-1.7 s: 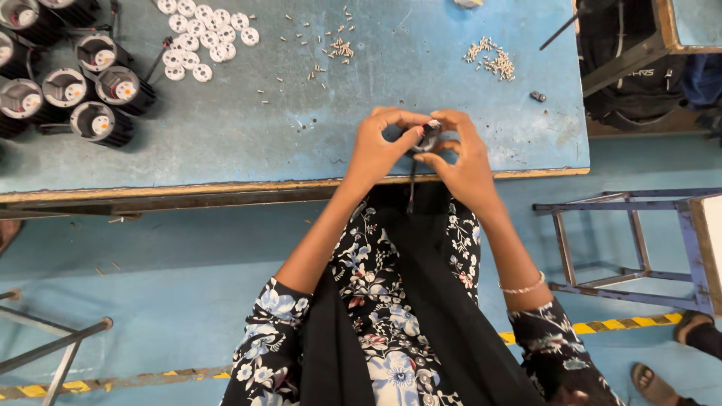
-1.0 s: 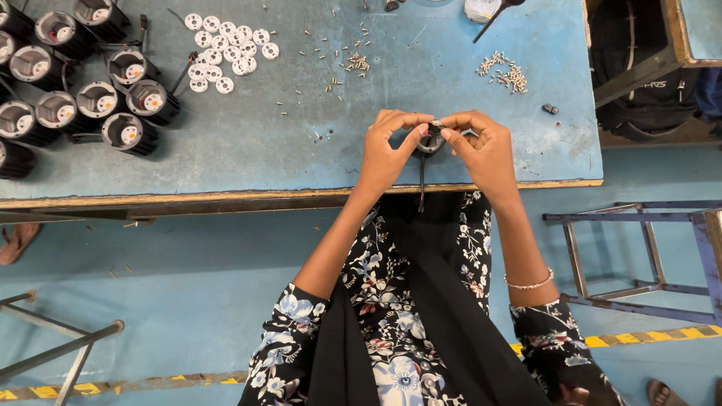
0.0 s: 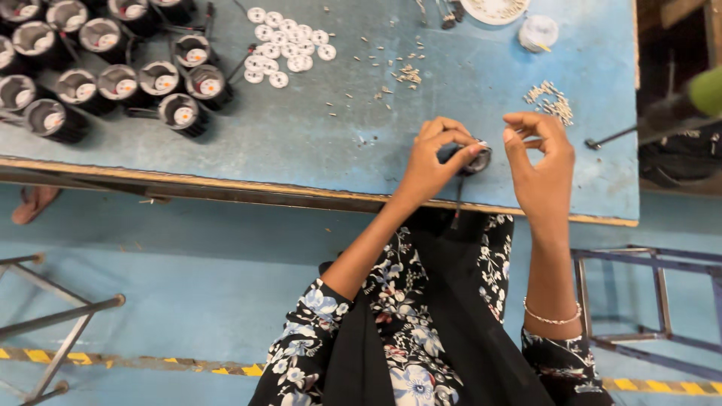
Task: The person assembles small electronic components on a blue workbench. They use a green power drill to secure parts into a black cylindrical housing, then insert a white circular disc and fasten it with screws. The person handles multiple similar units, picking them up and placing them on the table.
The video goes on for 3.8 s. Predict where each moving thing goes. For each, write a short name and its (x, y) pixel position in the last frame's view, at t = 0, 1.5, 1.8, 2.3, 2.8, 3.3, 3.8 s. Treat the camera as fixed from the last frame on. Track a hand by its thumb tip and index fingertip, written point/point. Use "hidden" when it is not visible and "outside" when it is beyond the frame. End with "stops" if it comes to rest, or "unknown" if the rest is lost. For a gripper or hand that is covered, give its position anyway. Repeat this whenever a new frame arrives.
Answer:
right hand: (502, 131)/(502, 118) (485, 166)/(500, 147) (482, 158)/(496, 140) (484, 157)/(495, 142) (484, 156)/(494, 141) (489, 157)/(491, 143) (493, 159)/(494, 150)

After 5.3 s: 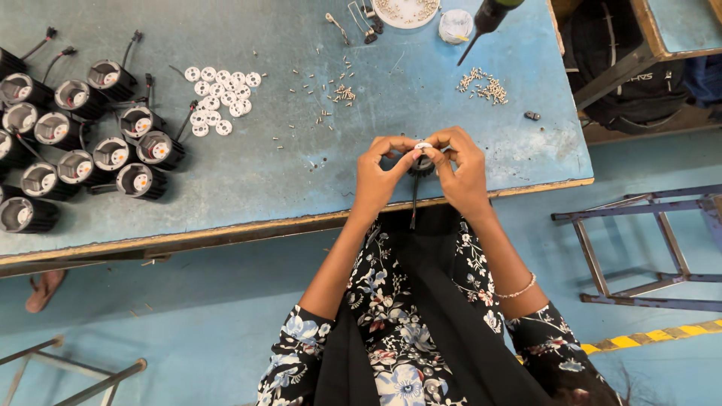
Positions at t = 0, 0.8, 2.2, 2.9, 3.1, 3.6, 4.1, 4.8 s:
small paste spatula: (461, 38) (465, 24) hidden (481, 8) (486, 7) (492, 6) (484, 13) (485, 20)
right hand: (427, 148)/(427, 145) (469, 34)/(471, 25) (485, 7)/(483, 0) (483, 2)/(485, 2) (483, 5)/(483, 7) (492, 0)/(491, 3) (488, 12)/(487, 14) (499, 17)/(499, 19)

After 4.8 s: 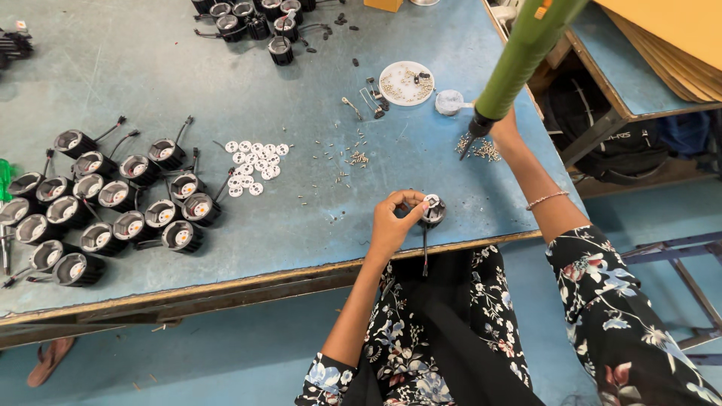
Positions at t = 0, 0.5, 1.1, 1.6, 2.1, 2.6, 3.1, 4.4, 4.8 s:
small paste spatula: (466, 105) (468, 106) (465, 110) (483, 142) (441, 210) (437, 215) (437, 216) (432, 204) (434, 212)
right hand: (478, 103)/(478, 105) (470, 105)/(467, 107) (475, 107)/(471, 109) (503, 144)/(499, 145) (460, 218)/(460, 211) (447, 227)/(445, 219) (447, 231)/(444, 222) (448, 207)/(445, 198) (452, 222)/(447, 214)

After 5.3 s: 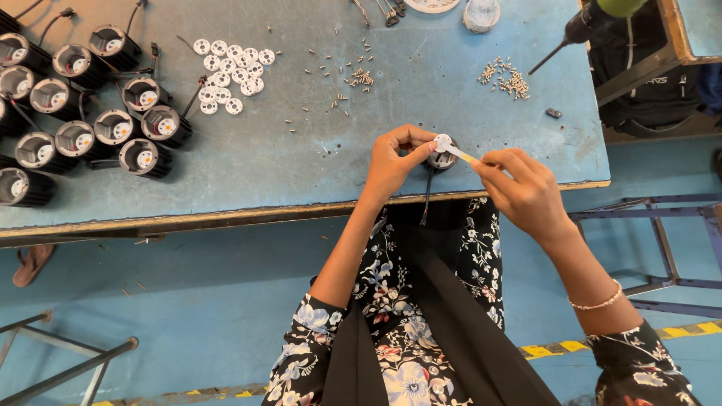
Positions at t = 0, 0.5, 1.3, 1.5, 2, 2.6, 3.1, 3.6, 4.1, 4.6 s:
small paste spatula: (464, 156) (465, 148) (462, 151) (464, 145) (489, 68) (503, 28) stops
left hand: (433, 145)/(435, 141) (434, 145)/(436, 141) (433, 145)/(435, 141) (434, 146)/(435, 143) (434, 145)/(436, 142) (431, 147)/(434, 142) (435, 150)/(437, 142) (435, 159)/(436, 145) stops
right hand: (482, 171)/(477, 163) (480, 154)/(480, 146) (480, 158)/(478, 150) (483, 151)/(484, 144) (506, 78)/(505, 77) (545, 44)/(540, 40) (462, 152)/(455, 145) (461, 154)/(456, 152) (461, 156)/(461, 149) (451, 165)/(457, 154)

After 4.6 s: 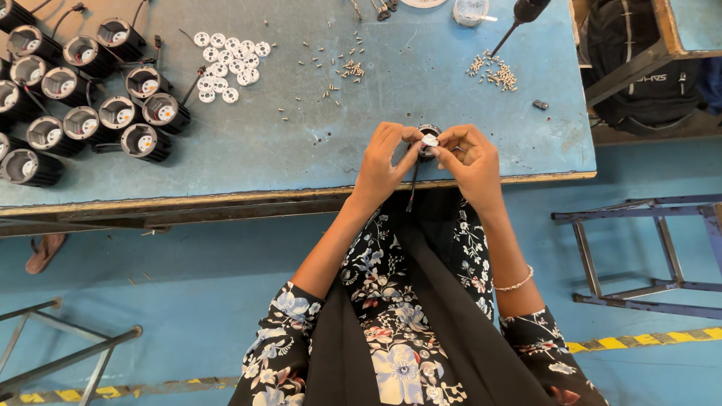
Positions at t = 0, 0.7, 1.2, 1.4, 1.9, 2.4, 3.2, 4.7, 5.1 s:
black cylindrical housing with cable: (428, 143) (428, 143) (428, 143) (428, 143) (426, 146) (428, 148) (428, 148) (415, 169) (414, 179)
white circular disc: (430, 140) (430, 136) (431, 136) (431, 136) (429, 143) (431, 144) (431, 148) (415, 166) (413, 174)
left hand: (420, 146)/(417, 136) (423, 141)/(418, 137) (424, 139)/(420, 135) (425, 139)/(421, 135) (433, 165)/(423, 137) (429, 167)/(429, 142) (432, 170)/(425, 149) (422, 187)/(414, 163) (420, 192)/(411, 173)
right hand: (436, 149)/(442, 139) (438, 138)/(439, 138) (439, 136)/(440, 135) (439, 137)/(440, 137) (437, 141)/(439, 144) (439, 140)/(443, 144) (453, 153)/(454, 157) (463, 150)/(460, 147) (461, 156)/(458, 153)

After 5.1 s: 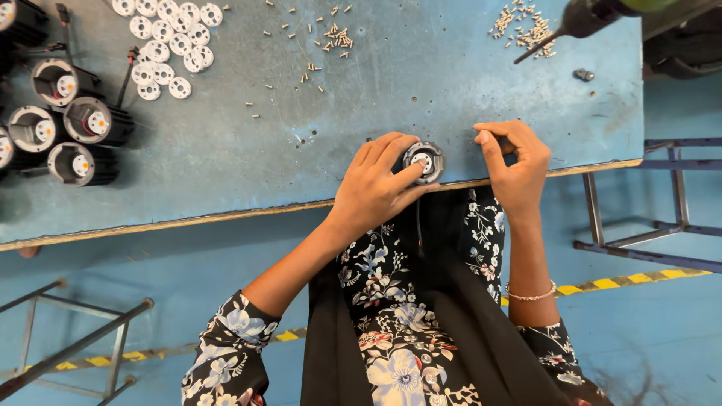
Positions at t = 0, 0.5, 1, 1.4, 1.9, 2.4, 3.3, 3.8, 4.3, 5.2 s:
black cylindrical housing with cable: (423, 162) (426, 165) (427, 161) (433, 164) (435, 165) stops
white circular disc: (422, 164) (426, 165) (427, 162) (432, 166) (437, 167) stops
green electric screwdriver: (609, 9) (609, 9) (609, 9) (609, 9) (609, 9) (609, 9) outside (696, 153) (642, 134) (620, 143)
small silver screw: hidden hidden hidden (528, 44) (522, 63) (577, 96) (557, 140) (438, 204) (431, 197) (431, 200)
left hand: (431, 186)/(419, 165) (432, 189)/(422, 168) (440, 186)/(427, 163) (446, 189)/(433, 166) (449, 189)/(434, 166) (449, 189)/(439, 165) (450, 190)/(439, 167) stops
right hand: (484, 133)/(481, 127) (489, 134)/(486, 128) (516, 52)/(522, 41) (514, 51)/(523, 47) (525, 67)/(520, 56) (574, 102)/(580, 90) outside outside/(645, 111) outside/(602, 107) (711, 194)/(565, 115)

